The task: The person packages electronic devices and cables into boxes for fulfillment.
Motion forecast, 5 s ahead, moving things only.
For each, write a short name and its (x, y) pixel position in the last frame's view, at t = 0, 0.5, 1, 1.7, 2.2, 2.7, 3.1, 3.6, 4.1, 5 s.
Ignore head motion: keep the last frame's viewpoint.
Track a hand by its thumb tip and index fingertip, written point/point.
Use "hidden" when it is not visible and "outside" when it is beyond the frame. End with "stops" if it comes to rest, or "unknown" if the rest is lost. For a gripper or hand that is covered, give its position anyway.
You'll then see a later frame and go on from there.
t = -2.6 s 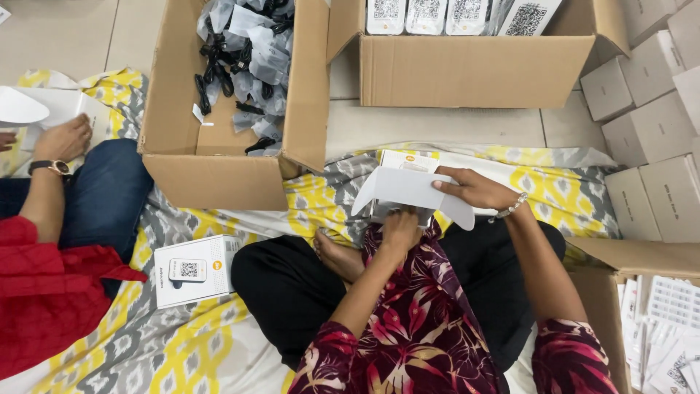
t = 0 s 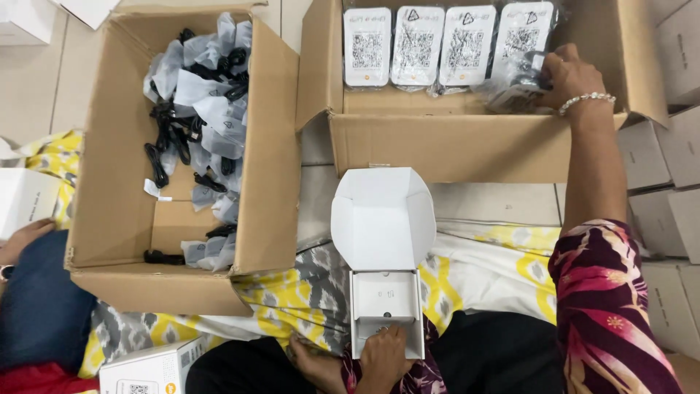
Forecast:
white product box: hidden hidden hidden (384, 293) (389, 291) (388, 301) (393, 276) stops
bagged QR code device: (516, 85) (529, 91) (486, 108) (432, 119) (410, 118) (489, 253) outside outside outside outside
right hand: (547, 91)/(551, 69) (548, 98)/(581, 66) (491, 117)/(511, 108) (450, 134)/(455, 98) (439, 116)/(425, 105) (471, 295)/(505, 260) outside/(439, 381) outside outside outside

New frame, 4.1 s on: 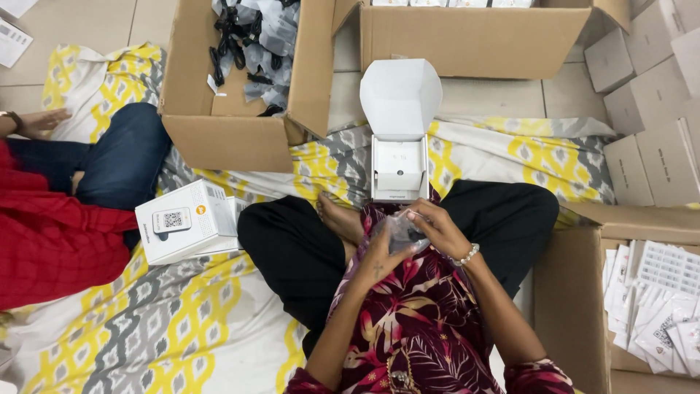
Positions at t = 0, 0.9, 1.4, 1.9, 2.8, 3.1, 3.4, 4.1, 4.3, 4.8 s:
white product box: (399, 155) (399, 155) (399, 155) (399, 155) (399, 155) (399, 155) (395, 150) (402, 169) stops
bagged QR code device: (401, 233) (400, 243) (396, 238) (401, 170) (396, 162) (395, 166) (393, 167) (397, 189) (397, 193) hidden
left hand: (418, 252)/(401, 221) (379, 235)/(365, 218) (368, 242)/(372, 228) (382, 157)/(381, 149) (389, 167)/(387, 152) (390, 161)/(382, 142) (367, 106)/(345, 95) (375, 161)/(364, 145) (372, 169)/(364, 157) (380, 162)/(366, 142)
right hand: (410, 219)/(403, 217) (427, 245)/(412, 237) (409, 236)/(410, 222) (418, 158)/(419, 173) (398, 180)/(404, 155) (402, 172)/(408, 149) (426, 95)/(441, 91) (427, 166)/(431, 162) (424, 166)/(427, 160) (410, 185)/(412, 177)

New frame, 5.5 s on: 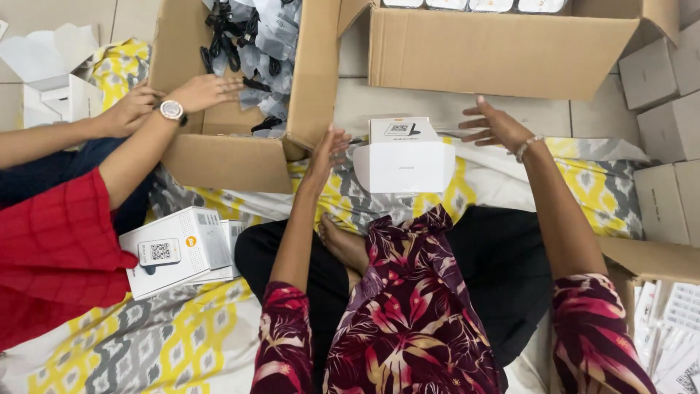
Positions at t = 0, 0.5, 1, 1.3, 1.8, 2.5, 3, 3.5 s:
white product box: (404, 155) (396, 170) (404, 173) (402, 170) (404, 180) (403, 185) (400, 188) (466, 190)
left hand: (333, 132)/(344, 134) (384, 172)/(362, 160) (379, 172)/(374, 167) (375, 169)/(369, 163) (371, 192)/(362, 178) (384, 212)/(374, 178) (383, 214)/(372, 195) (416, 211)/(426, 206)
right hand: (474, 106)/(462, 116) (412, 174)/(422, 155) (446, 179)/(439, 173) (437, 163)/(441, 166) (434, 177)/(444, 190) (427, 211)/(419, 166) (414, 214)/(424, 157) (484, 241)/(472, 236)

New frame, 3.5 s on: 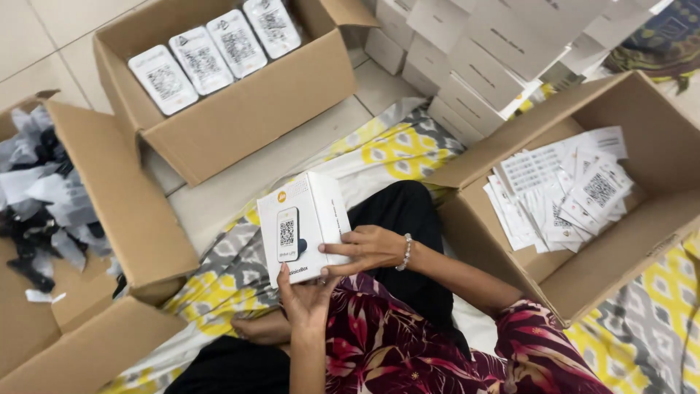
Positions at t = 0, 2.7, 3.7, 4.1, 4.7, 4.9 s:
white product box: (304, 227) outside hidden hidden hidden hidden
white product box: hidden hidden outside (99, 393) (278, 216) (281, 215)
left hand: (281, 270)/(298, 254) (417, 234)/(418, 221) outside outside (300, 244)/(294, 255) (293, 251)/(285, 260)
right hand: (347, 253)/(329, 260) (646, 116)/(654, 112) outside (172, 318)/(156, 291) (291, 236)/(285, 203) (295, 242)/(284, 216)

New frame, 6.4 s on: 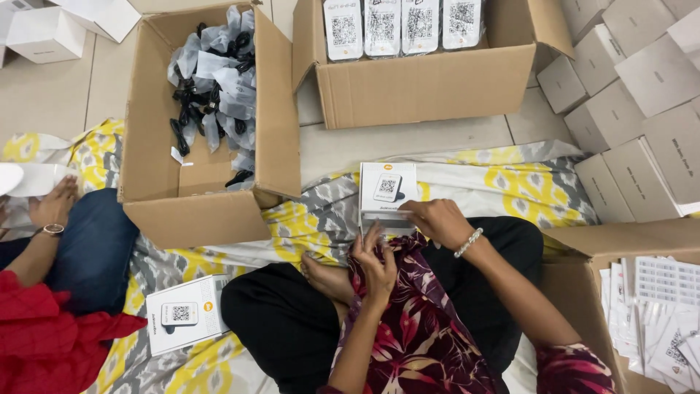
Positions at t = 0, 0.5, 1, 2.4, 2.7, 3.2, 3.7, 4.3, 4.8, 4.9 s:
bagged QR code device: (462, 19) (462, 19) (462, 19) (462, 19) (462, 19) (462, 19) (477, 39) (470, 53) (466, 78) (445, 119)
cardboard carton of devices: (424, 57) (424, 57) (424, 57) (424, 57) (424, 57) (429, 41) (436, 47) (445, 41) (419, 55) (422, 54)
left hand: (383, 241)/(364, 226) (406, 243)/(392, 219) (402, 247)/(392, 228) (406, 247)/(387, 227) (408, 259)/(391, 238) (355, 121)/(366, 92) (384, 129)/(372, 115) (381, 131)/(369, 120) (379, 121)/(369, 105) (396, 117)/(381, 94)
right hand: (407, 218)/(402, 210) (404, 193)/(405, 184) (395, 122)/(374, 108) (394, 221)/(387, 207) (397, 50)/(397, 29) (399, 108)/(402, 96) (450, 56)/(466, 39) (461, 68)/(480, 55) (458, 117)/(485, 93) (440, 153)/(460, 133)

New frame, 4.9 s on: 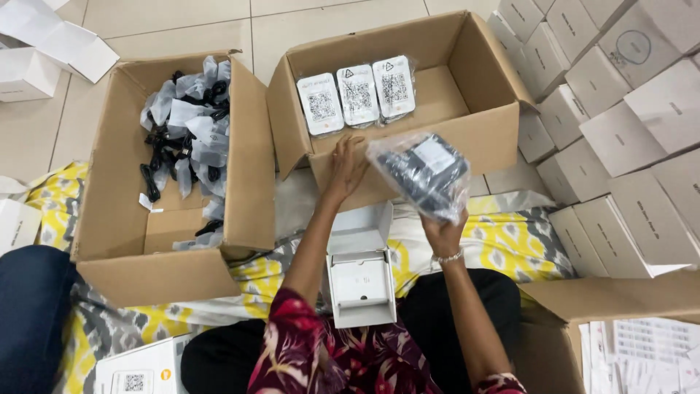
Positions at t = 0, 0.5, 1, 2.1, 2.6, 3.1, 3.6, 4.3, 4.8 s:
bagged QR code device: (422, 175) (330, 319) (346, 351) outside outside outside (355, 362) (359, 285) (360, 265)
cardboard carton of devices: (399, 109) (395, 150) stops
left hand: (375, 164)/(360, 142) (321, 301)/(325, 270) (339, 333)/(360, 312) outside (348, 389)/(339, 382) outside (338, 346)/(340, 339) (341, 262)/(343, 270) (349, 246)/(341, 252)
right hand: (418, 206)/(437, 186) (371, 318)/(341, 325) (377, 358)/(365, 320) outside/(396, 384) (391, 381)/(392, 393) outside (396, 337)/(393, 327) (390, 263)/(396, 270) (382, 241)/(388, 258)

